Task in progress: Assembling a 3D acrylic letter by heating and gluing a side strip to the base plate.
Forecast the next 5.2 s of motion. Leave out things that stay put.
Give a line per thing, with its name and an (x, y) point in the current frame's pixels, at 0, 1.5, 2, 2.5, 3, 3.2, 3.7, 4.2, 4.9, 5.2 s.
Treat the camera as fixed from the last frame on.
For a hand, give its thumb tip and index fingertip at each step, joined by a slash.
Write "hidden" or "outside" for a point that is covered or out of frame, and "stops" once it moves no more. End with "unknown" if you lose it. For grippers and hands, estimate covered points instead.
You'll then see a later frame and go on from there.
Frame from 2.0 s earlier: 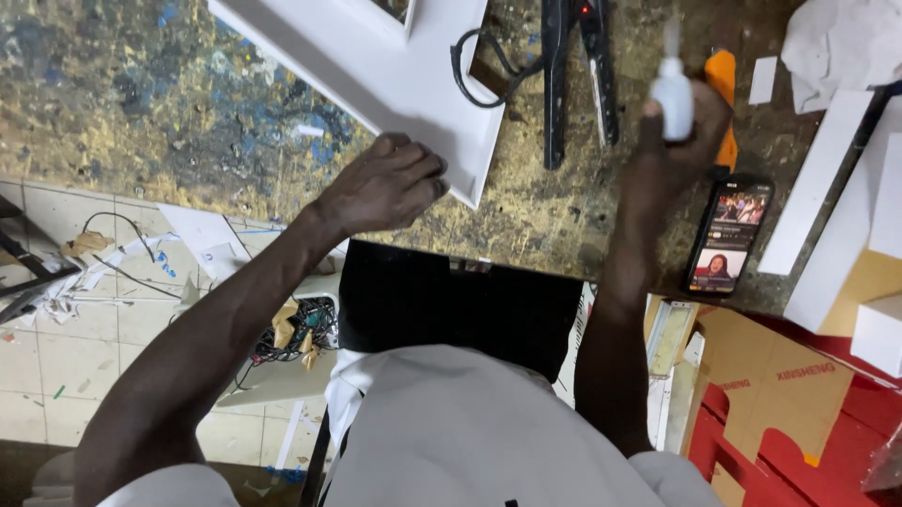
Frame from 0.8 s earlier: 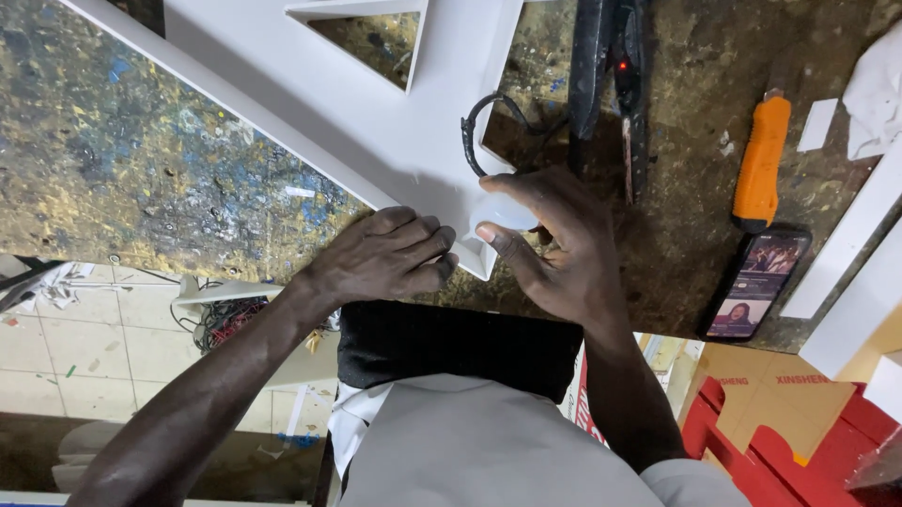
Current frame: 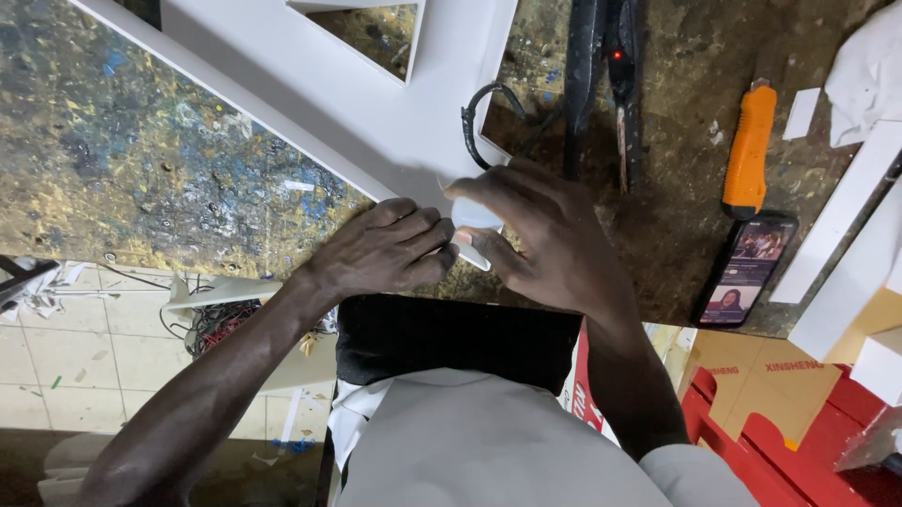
small white glue bottle: (476, 214) (543, 243) (535, 271) (603, 275) (597, 259) (594, 257) (597, 262) (598, 259) (613, 248) (595, 224)
white acrylic letter A: (374, 96) (402, 102) (381, 132) (423, 139) (422, 140) (416, 143) (419, 145) (424, 147) (419, 133) (411, 132)
long white acrylic strip: (261, 113) (137, 95) (138, 147) (242, 191) (267, 189) (264, 193) (268, 195) (277, 196) (266, 186) (284, 187)
left hand: (441, 238)/(444, 251) (462, 251)/(449, 241) (466, 253)/(454, 250) (512, 254)/(515, 248) (494, 250)/(516, 248) (456, 235)/(465, 229) (470, 240)/(478, 237) (477, 248)/(472, 256) (476, 251)/(469, 256) (475, 260)/(472, 262)
right hand: (475, 229)/(452, 188) (509, 258)/(517, 235) (513, 287)/(523, 264) (567, 279)/(573, 259) (557, 261)/(564, 247) (555, 258)/(564, 247) (565, 267)/(567, 256) (561, 271)/(570, 250) (583, 265)/(617, 218) (573, 231)/(594, 177)

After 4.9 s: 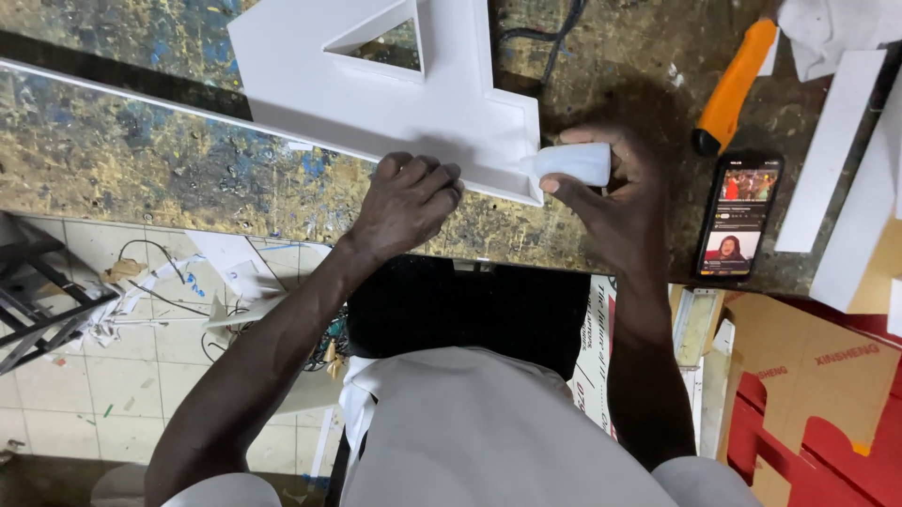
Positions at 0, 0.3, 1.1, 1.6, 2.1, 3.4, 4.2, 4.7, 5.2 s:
small white glue bottle: (571, 163) (548, 139) (537, 125) (532, 125) (536, 136) (541, 199) (562, 205) (565, 197) (566, 195)
white acrylic letter A: (395, 85) (388, 86) (386, 84) (385, 82) (386, 83) (422, 103) (439, 121) stops
long white acrylic strip: (268, 131) (283, 132) (312, 135) (309, 135) (300, 136) (187, 148) (263, 174) (280, 177) (286, 175)
left hand: (456, 192)/(451, 200) (454, 199)/(453, 205) (464, 196)/(454, 203) (462, 194)/(451, 200) (459, 200)/(451, 201) (476, 206)/(488, 201) (410, 200)/(415, 186) (419, 199)/(423, 197) (429, 196)/(424, 200)
right hand: (544, 181)/(572, 136) (528, 145)/(544, 98) (509, 136)/(517, 99) (505, 128)/(510, 112) (517, 152)/(513, 105) (516, 209)/(535, 181) (552, 222)/(556, 195) (549, 212)/(554, 185) (547, 206)/(555, 185)

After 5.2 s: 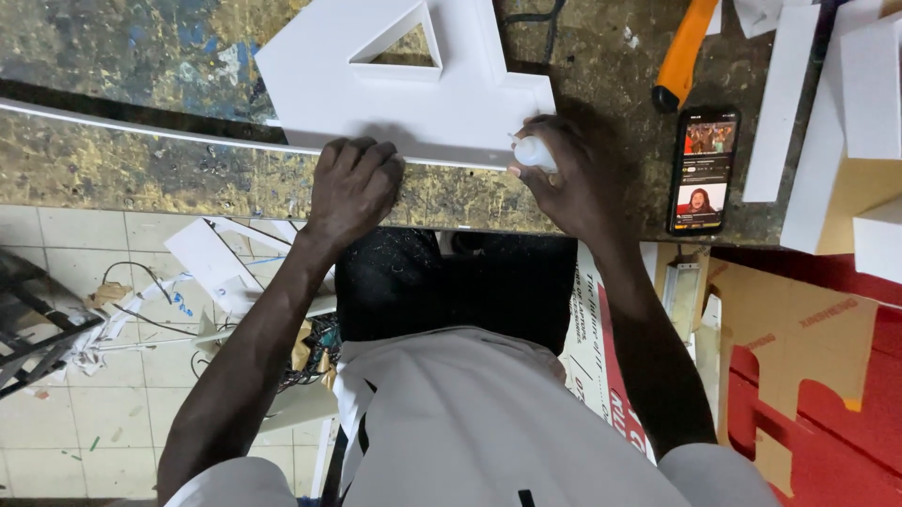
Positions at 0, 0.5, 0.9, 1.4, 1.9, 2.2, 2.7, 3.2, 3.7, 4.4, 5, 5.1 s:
small white glue bottle: (534, 152) (533, 153) (534, 153) (543, 131) (486, 118) (473, 111) (461, 101) (473, 106) (512, 114) (581, 124) (611, 111) (609, 116)
long white acrylic strip: (261, 144) (260, 137) (261, 136) (277, 140) (289, 137) (290, 138) (291, 134) (297, 139) (304, 137) (295, 135) (280, 144) (285, 147)
right hand: (517, 166)/(523, 142) (515, 162)/(520, 138) (516, 166)/(519, 140) (521, 144)/(567, 82) (468, 116)/(482, 90) (456, 104)/(468, 82) (438, 97)/(447, 73) (453, 105)/(465, 80) (498, 122)/(506, 99) (589, 118)/(604, 103) (598, 123)/(617, 98) (582, 138)/(663, 91)

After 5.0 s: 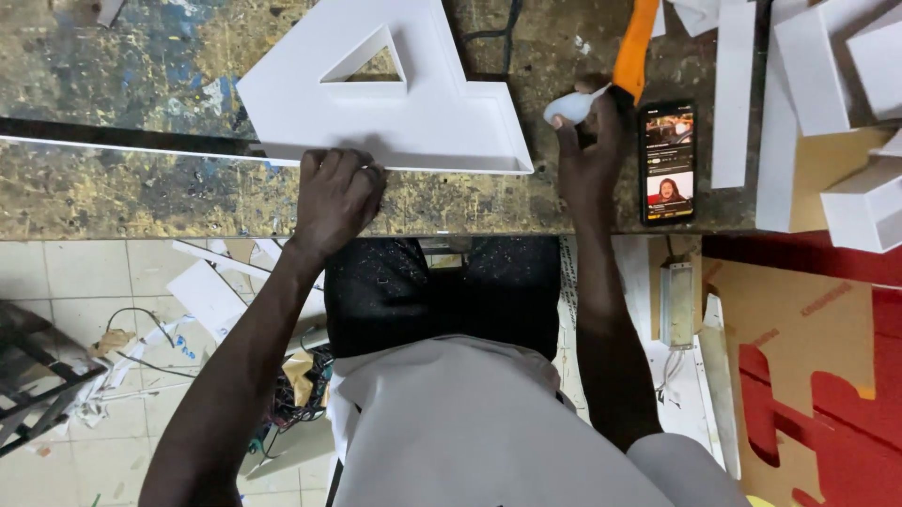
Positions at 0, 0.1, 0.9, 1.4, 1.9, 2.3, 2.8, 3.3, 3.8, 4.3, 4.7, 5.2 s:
small white glue bottle: (571, 107) (571, 113) (568, 113) (568, 113) (568, 113) (568, 113) (568, 113) (568, 113) (565, 113) (528, 119) (389, 108) (374, 107)
white acrylic letter A: (381, 92) (384, 91) (369, 112) (369, 110) (369, 114) (370, 108) (374, 107) (379, 97) (383, 94) (380, 104) (382, 99) (387, 99)
long white acrylic strip: (264, 159) (268, 161) (234, 169) (184, 173) (172, 176) (181, 169) (205, 166) (314, 166) (315, 168) (274, 170) (253, 161) (265, 160)
left hand: (384, 173)/(374, 175) (386, 170)/(373, 180) (384, 174)/(371, 172) (342, 185)/(355, 165) (301, 178)/(296, 166) (298, 175)/(291, 165) (319, 176)/(311, 159) (318, 175)/(306, 173) (318, 179)/(308, 175) (319, 181)/(314, 186) (323, 183)/(316, 182) (321, 180)/(310, 176)
right hand: (560, 119)/(574, 94) (549, 136)/(615, 83) (456, 174)/(457, 165) (454, 175)/(452, 174) (456, 184)/(454, 177) (451, 176)/(446, 170) (454, 174)/(449, 168) (558, 163)/(562, 156) (554, 128)/(589, 94) (511, 123)/(542, 96) (367, 100)/(380, 83) (347, 100)/(358, 89)

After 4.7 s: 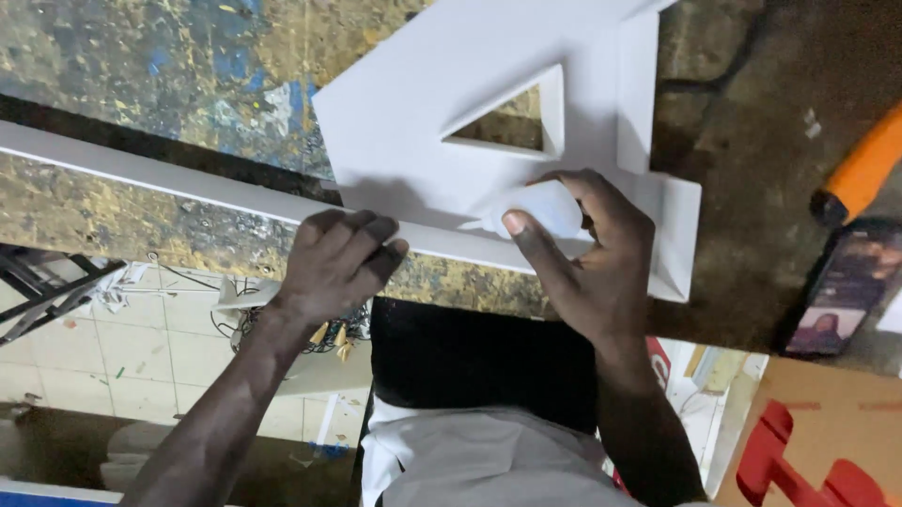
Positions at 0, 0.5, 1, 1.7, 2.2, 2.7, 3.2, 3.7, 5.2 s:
small white glue bottle: (533, 213) (511, 204) (526, 203) (601, 215) (542, 226) (769, 287) (770, 249) (770, 249) (771, 228)
white acrylic letter A: (507, 152) (516, 158) (519, 159) (507, 153) (506, 154) (514, 156) (517, 166) (524, 171) (534, 142)
long white acrylic strip: (324, 214) (341, 221) (351, 223) (379, 227) (375, 229) (349, 229) (305, 234) (277, 231) (321, 206)
left hand: (408, 251)/(400, 253) (408, 257)/(398, 257) (410, 258)/(396, 264) (410, 251)/(398, 259) (408, 248)/(393, 263) (402, 238)/(392, 254) (410, 243)/(397, 257) (423, 249)/(415, 250) (374, 216)/(356, 213)
right hand: (513, 214)/(532, 181) (479, 197)/(497, 177) (494, 196)/(509, 168) (579, 205)/(597, 182) (521, 227)/(541, 201) (725, 280)/(767, 247) (751, 288)/(810, 292) (521, 253)/(507, 253) (734, 212)/(840, 211)

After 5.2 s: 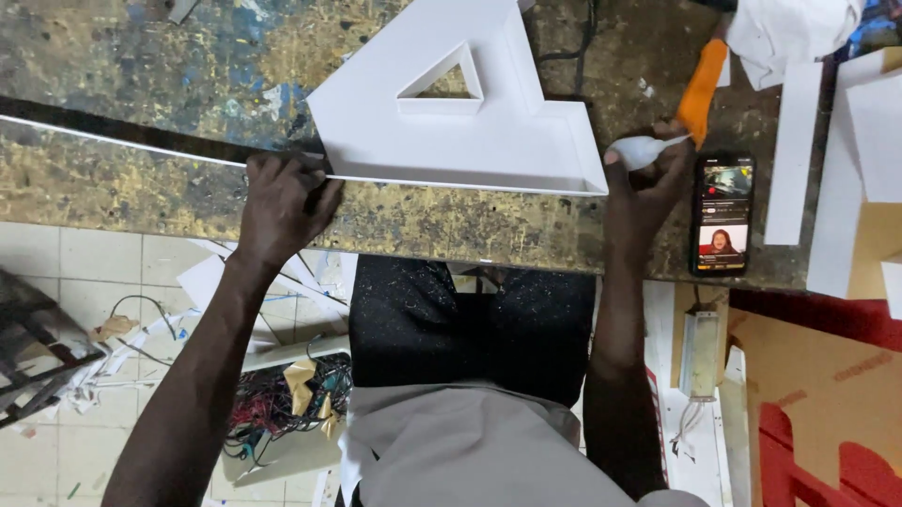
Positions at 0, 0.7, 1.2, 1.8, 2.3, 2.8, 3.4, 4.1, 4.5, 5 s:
small white glue bottle: (637, 152) (416, 130) (386, 126) (385, 124) (370, 124) (393, 126) (443, 120) (584, 163) (618, 193) (632, 187)
white acrylic letter A: (454, 113) (454, 120) (448, 104) (445, 101) (442, 95) (447, 103) (458, 124) (447, 110) stops
long white acrylic strip: (299, 173) (288, 193) (292, 182) (291, 181) (287, 176) (305, 182) (317, 196) (281, 182) (302, 182) (316, 183)
left hand: (341, 182)/(326, 180) (335, 209)/(328, 205) (326, 186)/(315, 206) (326, 191)/(321, 198) (324, 188)/(315, 197) (326, 193)/(314, 201) (320, 199)/(315, 217) (334, 194)/(321, 197) (337, 192)/(316, 187) (345, 193)/(323, 186)
right hand: (606, 142)/(671, 124) (379, 136)/(408, 125) (356, 124)/(370, 99) (354, 120)/(367, 95) (337, 123)/(350, 89) (362, 125)/(376, 87) (411, 118)/(423, 83) (571, 155)/(583, 139) (613, 200)/(628, 177) (620, 189)/(655, 176)

